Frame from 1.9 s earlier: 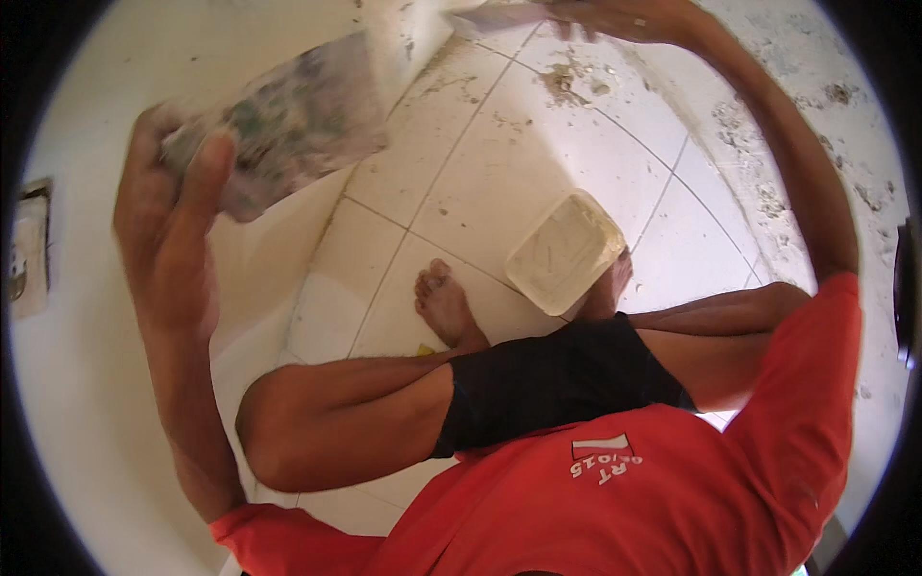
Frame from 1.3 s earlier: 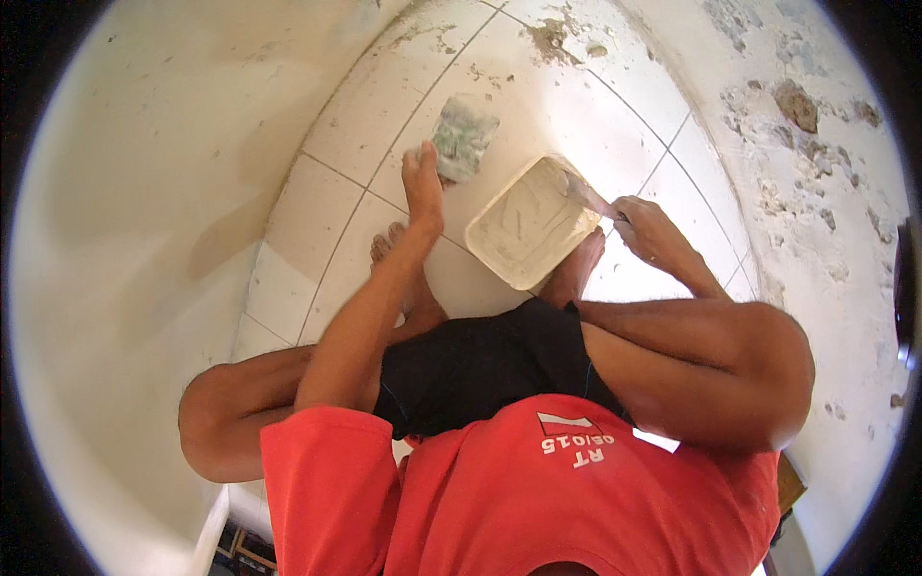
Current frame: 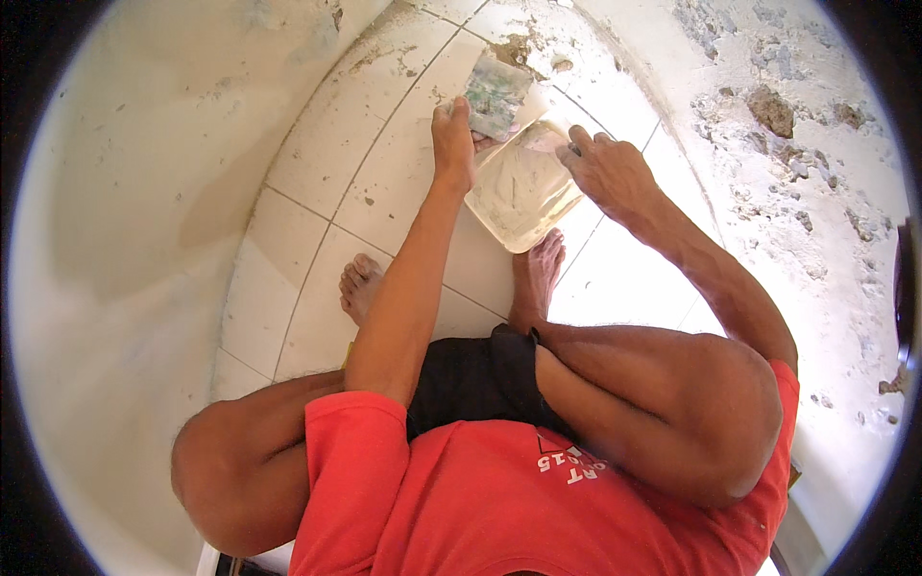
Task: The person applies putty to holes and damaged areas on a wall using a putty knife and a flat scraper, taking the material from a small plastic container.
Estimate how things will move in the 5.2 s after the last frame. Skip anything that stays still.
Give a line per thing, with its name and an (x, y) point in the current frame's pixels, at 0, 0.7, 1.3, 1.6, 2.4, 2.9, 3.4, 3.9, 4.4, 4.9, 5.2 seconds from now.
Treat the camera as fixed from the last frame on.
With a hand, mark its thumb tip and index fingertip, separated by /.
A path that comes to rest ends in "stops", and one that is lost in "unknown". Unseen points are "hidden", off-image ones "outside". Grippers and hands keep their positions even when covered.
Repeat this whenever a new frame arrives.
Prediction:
flat rectangular scraper with green stains: (496, 95) (516, 96) (510, 95) (509, 97) (511, 97) stops
putty knife with dark handle: (559, 147) (577, 154) (506, 182) (530, 219) (535, 185) (567, 157) (577, 175) (577, 175) (553, 199) (555, 191) (562, 192)
left hand: (463, 97)/(475, 101) (482, 96)/(492, 101) (476, 96)/(489, 98) (473, 97)/(489, 98) (476, 97)/(494, 97) (481, 96)/(494, 97) (482, 96)/(493, 100) stops
right hand: (588, 170)/(579, 158) (573, 196)/(575, 192) (531, 224)/(532, 216) (550, 255)/(557, 244) (557, 209)/(555, 203) (576, 185)/(575, 179) (615, 177)/(595, 174) (605, 159)/(593, 156) (584, 189)/(562, 187) (572, 186)/(551, 181) (581, 181)/(562, 175)

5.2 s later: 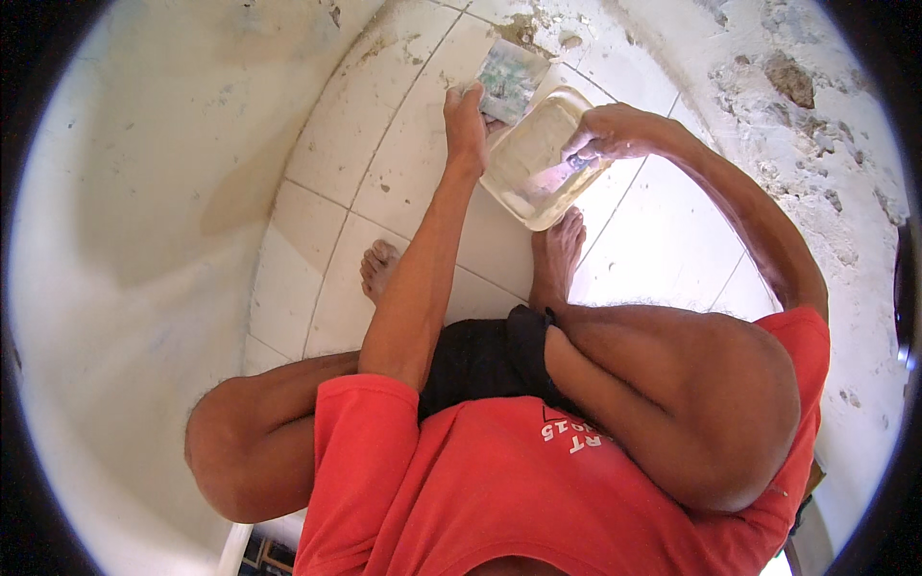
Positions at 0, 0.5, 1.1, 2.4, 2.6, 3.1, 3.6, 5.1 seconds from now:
flat rectangular scraper with green stains: (510, 81) (492, 41) outside hidden hidden hidden hidden outside
putty knife with dark handle: (565, 170) (637, 115) (691, 16) hidden hidden hidden hidden hidden
left hand: (480, 85)/(482, 82) (461, 47)/(455, 39) outside unknown
right hand: (583, 158)/(564, 153) (683, 138)/(659, 128) (715, 53)/(719, 19) unknown

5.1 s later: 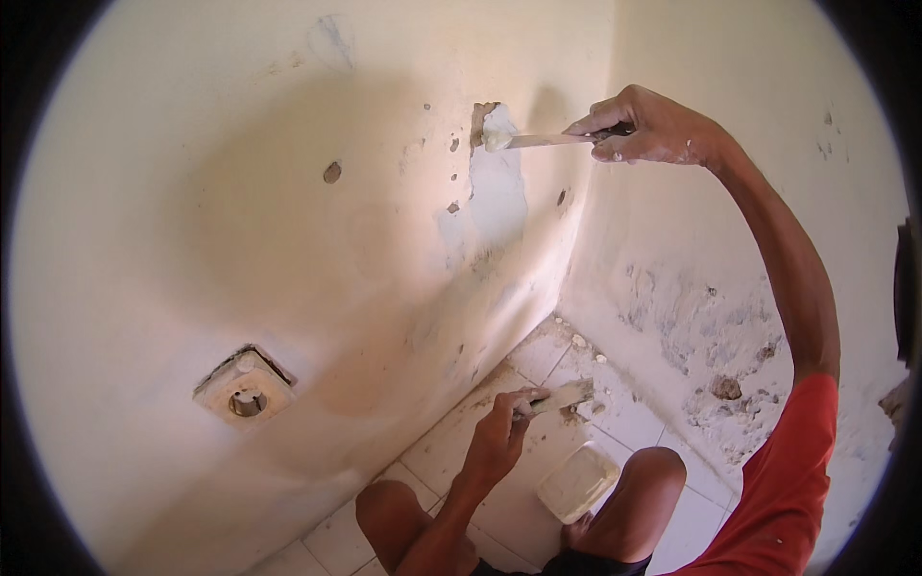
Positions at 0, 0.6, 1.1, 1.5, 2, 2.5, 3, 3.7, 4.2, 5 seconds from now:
putty knife with dark handle: (565, 140) (546, 113) (540, 115) (540, 100) (566, 93) (559, 88) (566, 116) (546, 78) (570, 115) (536, 73)
right hand: (602, 155)/(580, 136) (595, 113)/(574, 110) (580, 110)/(572, 112) (567, 95)/(565, 99) (602, 83)/(605, 80) (587, 92)/(591, 84) (602, 121)/(604, 113) (576, 77)/(575, 65) (596, 122)/(597, 114) (556, 61)/(557, 54)

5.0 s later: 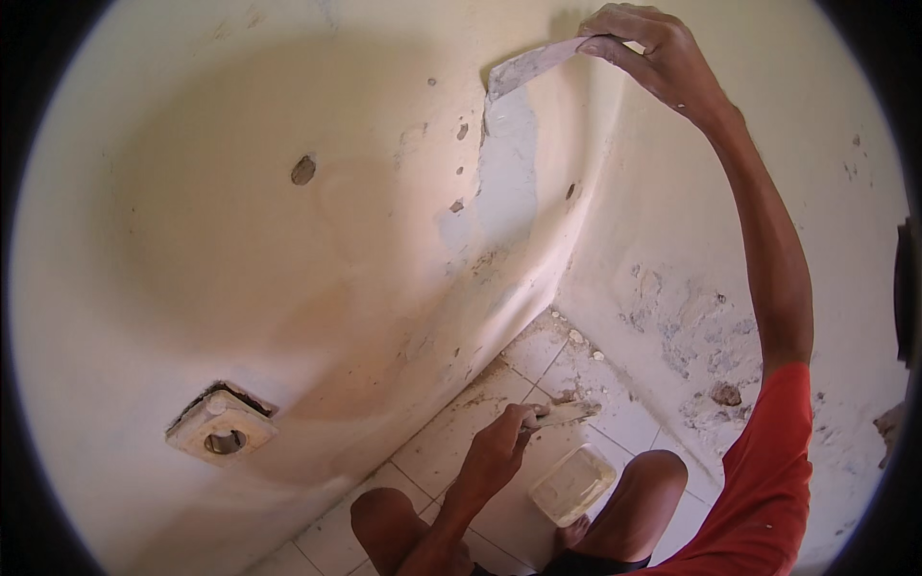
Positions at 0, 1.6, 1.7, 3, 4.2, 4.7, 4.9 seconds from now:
flat rectangular scraper with green stains: (562, 413) (420, 442) (414, 443) (349, 480) (361, 476) (364, 472) (368, 472)
putty knife with dark handle: (559, 52) (548, 230) (545, 229) (454, 189) (459, 240) (475, 259) (526, 219)
left hand: (526, 429)/(527, 421) (411, 460)/(384, 467) (399, 465)/(372, 472) (342, 499)/(320, 505) (350, 496)/(327, 502) stops
right hand: (585, 40)/(584, 32) (558, 244)/(545, 213) (550, 243)/(539, 209) (426, 189)/(447, 174) (440, 257)/(473, 199) (472, 287)/(480, 225) (518, 234)/(535, 195)

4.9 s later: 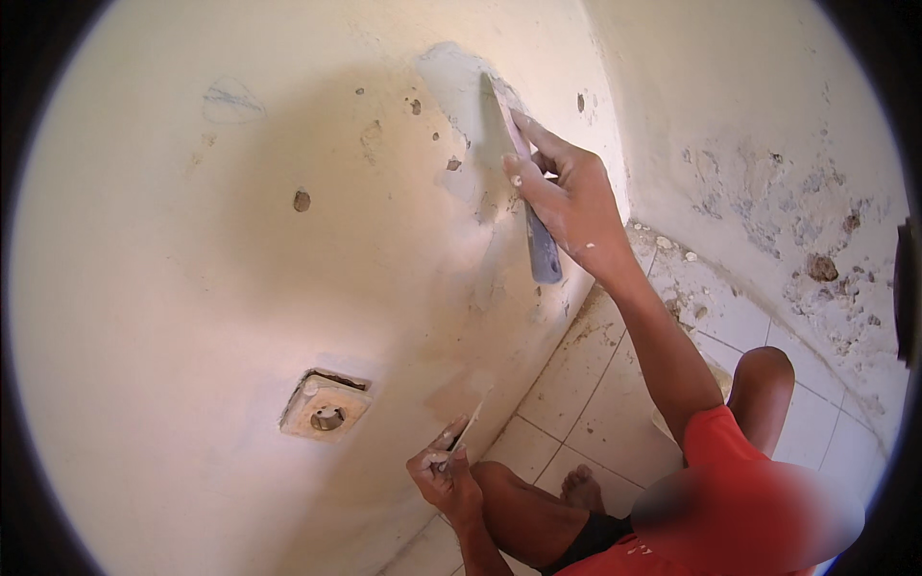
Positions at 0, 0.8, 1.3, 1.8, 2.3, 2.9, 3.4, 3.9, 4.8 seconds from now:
putty knife with dark handle: (520, 150) (562, 175) (532, 205) (518, 205) (541, 234) (514, 259) (491, 168) (508, 172) (515, 265)
right hand: (513, 167)/(523, 124) (554, 192)/(560, 157) (525, 223)/(532, 180) (519, 229)/(514, 196) (533, 249)/(530, 204) (505, 276)/(507, 233) (477, 190)/(497, 141) (493, 200)/(505, 150) (509, 280)/(511, 226)

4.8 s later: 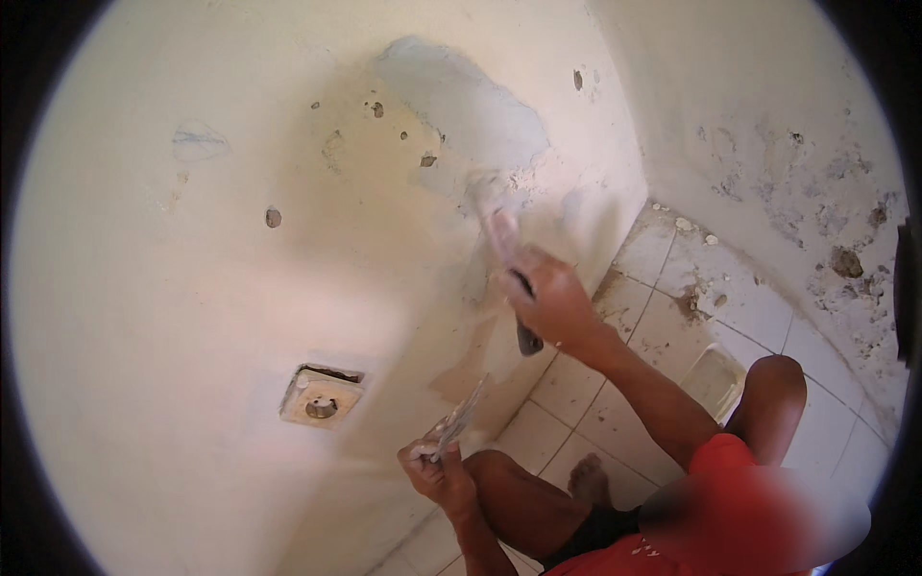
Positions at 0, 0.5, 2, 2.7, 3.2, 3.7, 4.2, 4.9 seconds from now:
flat rectangular scraper with green stains: (460, 416) (465, 414) (475, 431) (489, 436) (493, 439) (493, 440) (484, 436) (509, 372)
putty knife with dark handle: (509, 255) (528, 250) (527, 163) (535, 163) (539, 187) (564, 169) (576, 196) (627, 260)
left hand: (452, 438)/(428, 443) (455, 436)/(432, 443) (468, 459)/(442, 466) (482, 466)/(454, 469) (486, 472)/(456, 474) (485, 472)/(455, 472) (477, 467)/(451, 470) (477, 400)/(464, 389)
right hand: (503, 270)/(503, 215) (525, 265)/(526, 226) (542, 187)/(523, 142) (552, 185)/(527, 141) (559, 211)/(541, 166) (580, 194)/(562, 149) (587, 215)/(570, 170) (636, 264)/(635, 278)

